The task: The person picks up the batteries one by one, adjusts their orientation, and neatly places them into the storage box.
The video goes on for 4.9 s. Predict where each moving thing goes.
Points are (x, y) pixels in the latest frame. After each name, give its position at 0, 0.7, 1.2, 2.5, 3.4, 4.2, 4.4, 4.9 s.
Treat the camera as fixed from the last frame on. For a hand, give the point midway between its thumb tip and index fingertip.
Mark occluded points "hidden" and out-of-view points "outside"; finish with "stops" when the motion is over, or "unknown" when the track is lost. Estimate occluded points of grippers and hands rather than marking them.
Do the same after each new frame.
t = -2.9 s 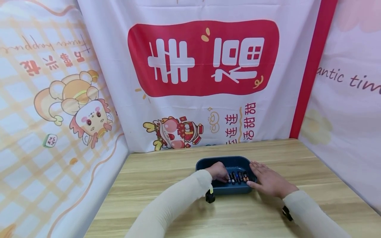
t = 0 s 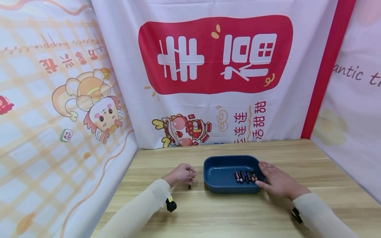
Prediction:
small black and gold battery: (189, 186) (189, 186) (189, 187) (187, 180) (188, 170) (202, 159) (207, 159) (217, 162)
left hand: (193, 174) (184, 182) (186, 184) (183, 182) (189, 173) (203, 162) (209, 162) (219, 164)

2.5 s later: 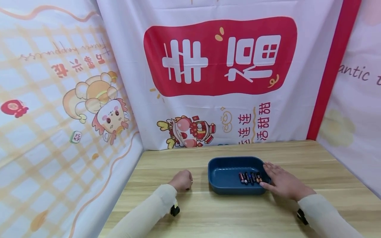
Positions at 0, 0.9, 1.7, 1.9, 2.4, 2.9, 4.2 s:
small black and gold battery: (191, 180) (192, 171) (206, 160) (212, 160) (222, 163) (230, 167) hidden
left hand: (187, 183) (193, 174) (207, 163) (213, 163) (223, 165) (230, 170) (234, 174)

